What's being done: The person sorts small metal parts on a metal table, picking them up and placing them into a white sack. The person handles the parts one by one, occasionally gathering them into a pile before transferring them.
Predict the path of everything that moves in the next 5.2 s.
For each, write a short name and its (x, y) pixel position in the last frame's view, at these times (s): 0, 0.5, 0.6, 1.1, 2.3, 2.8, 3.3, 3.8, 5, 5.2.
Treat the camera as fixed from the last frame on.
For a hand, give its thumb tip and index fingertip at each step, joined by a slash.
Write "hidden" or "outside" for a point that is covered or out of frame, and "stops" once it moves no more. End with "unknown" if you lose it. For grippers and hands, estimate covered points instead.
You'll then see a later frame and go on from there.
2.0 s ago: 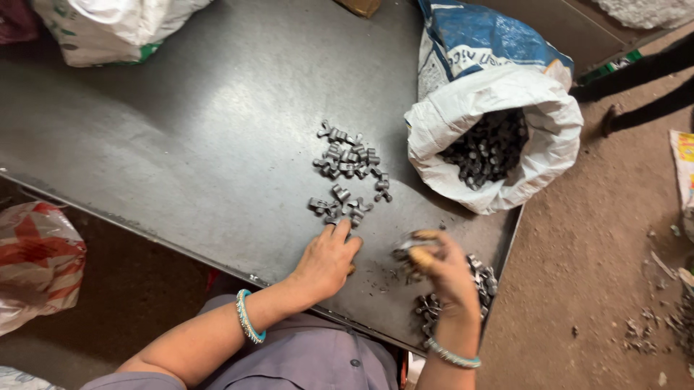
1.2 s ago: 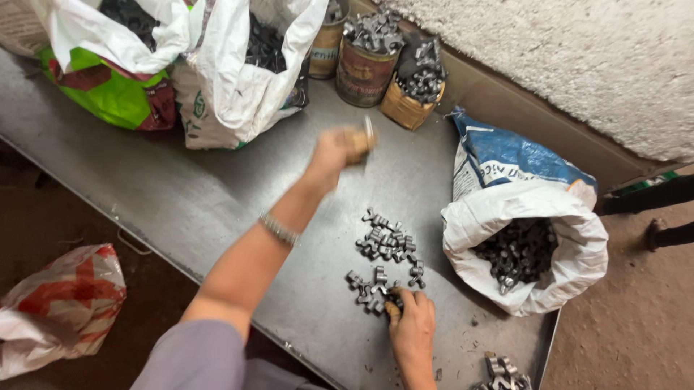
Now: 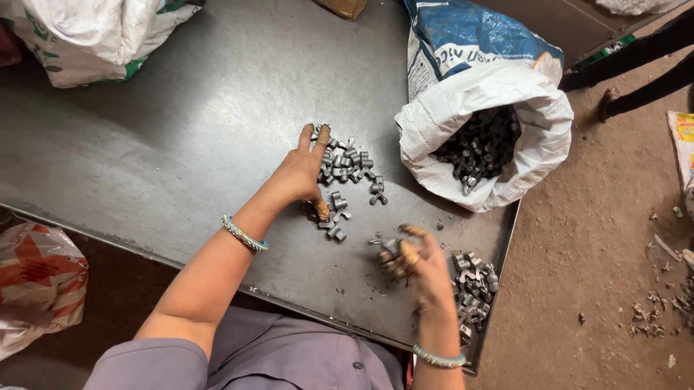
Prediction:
small gray metal part: (377, 192) (383, 190) (387, 198) (384, 253) hidden hidden hidden hidden hidden hidden
small gray metal part: hidden hidden hidden hidden (390, 237) (399, 250) (382, 257) (420, 235) hidden hidden
small gray metal part: hidden hidden hidden hidden hidden hidden (370, 236) (370, 236) (420, 234) hidden
left hand: (318, 209)/(323, 125) (316, 210)/(328, 148) (319, 214)/(328, 154) (366, 261)/(369, 241) (340, 224)/(355, 157) (364, 252)/(374, 216) (365, 263)/(363, 250) (355, 262)/(346, 235) (343, 242)/(337, 214) (338, 237)/(331, 210)
right hand: (407, 240)/(408, 228) (378, 200)/(395, 181) (382, 209)/(398, 190) (397, 263)/(404, 242) (390, 252)/(398, 237) (404, 264)/(420, 244) (393, 260)/(396, 247) (430, 232)/(439, 219) (442, 236)/(446, 221) (397, 249)/(415, 223)

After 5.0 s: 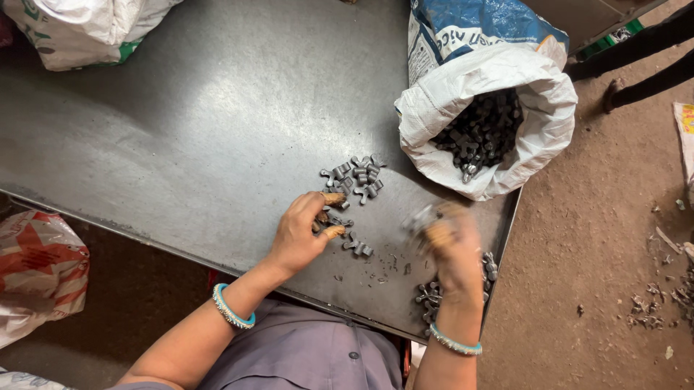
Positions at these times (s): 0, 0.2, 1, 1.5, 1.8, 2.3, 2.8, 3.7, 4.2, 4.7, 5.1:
small gray metal part: (358, 247) (358, 247) (378, 249) hidden hidden hidden hidden hidden hidden hidden hidden
small gray metal part: hidden hidden hidden (333, 224) (373, 239) (475, 137) hidden hidden hidden hidden hidden
small gray metal part: hidden hidden hidden hidden (348, 218) (351, 220) (352, 217) (352, 220) (376, 230) (417, 216) hidden
small gray metal part: hidden hidden hidden (371, 197) (371, 197) (371, 197) (384, 212) hidden hidden hidden hidden
left hand: (342, 229)/(335, 200) (336, 223)/(329, 197) (348, 239)/(341, 198) (318, 209)/(334, 173) (340, 230)/(353, 203) (355, 235)/(347, 219) (356, 231)/(354, 196) (326, 209)/(323, 163) (336, 207)/(363, 156) (335, 201)/(365, 166) (334, 198)/(363, 168)
right hand: (440, 223)/(445, 208) (396, 236)/(414, 210) (388, 242)/(391, 227) (340, 241)/(338, 220) (380, 252)/(390, 232) (434, 195)/(450, 180) (394, 216)/(405, 202) (410, 206)/(432, 179) (373, 247)/(383, 221) (436, 214)/(441, 195) (346, 244)/(357, 224)

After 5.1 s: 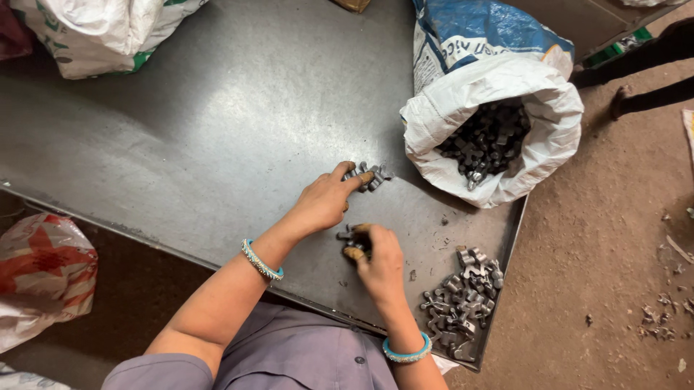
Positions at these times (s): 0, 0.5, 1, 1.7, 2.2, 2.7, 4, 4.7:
small gray metal part: (354, 239) (378, 255) hidden hidden hidden hidden hidden hidden
small gray metal part: (362, 178) (362, 196) (366, 218) (378, 245) (422, 209) hidden hidden hidden
small gray metal part: hidden hidden hidden hidden hidden (333, 221) (366, 250) hidden
small gray metal part: hidden hidden hidden hidden (354, 223) (353, 224) (351, 223) (370, 236)
left hand: (339, 205)/(369, 174) (341, 225)/(367, 192) (350, 247)/(364, 203) (368, 241)/(370, 195) (351, 236)/(353, 198) (344, 219)/(344, 186) (345, 237)/(341, 210) (359, 234)/(358, 235)
right hand: (350, 250)/(362, 230) (387, 258)/(393, 242) (388, 220)/(406, 194) (386, 258)/(395, 239) (427, 213)/(435, 203) (373, 199)/(389, 186) (359, 260)/(368, 241) (376, 255)/(381, 229)

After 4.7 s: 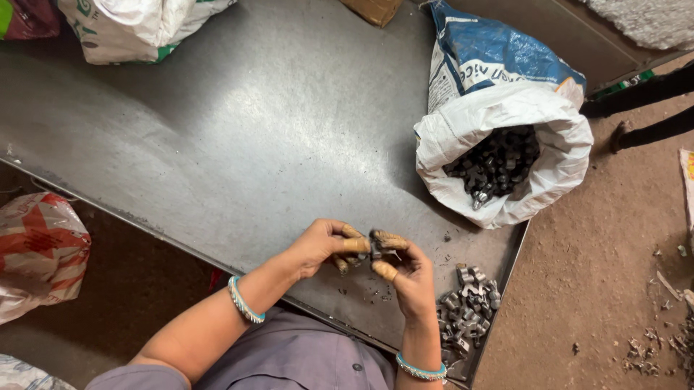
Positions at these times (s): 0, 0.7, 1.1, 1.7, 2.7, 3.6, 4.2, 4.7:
small gray metal part: (374, 246) (397, 266) hidden hidden hidden hidden hidden hidden
left hand: (363, 243)/(361, 244) (356, 236)/(359, 248) (341, 260)/(341, 254) (371, 285)/(375, 265) (275, 358)/(309, 329) (350, 360)/(373, 340) (388, 268)/(390, 249) (402, 282)/(411, 266)
right hand: (378, 265)/(385, 240) (405, 255)/(409, 240) (455, 222)/(465, 208) (390, 303)/(402, 293) (395, 310)/(412, 302) (398, 310)/(411, 303) (408, 262)/(397, 229) (439, 270)/(412, 251)

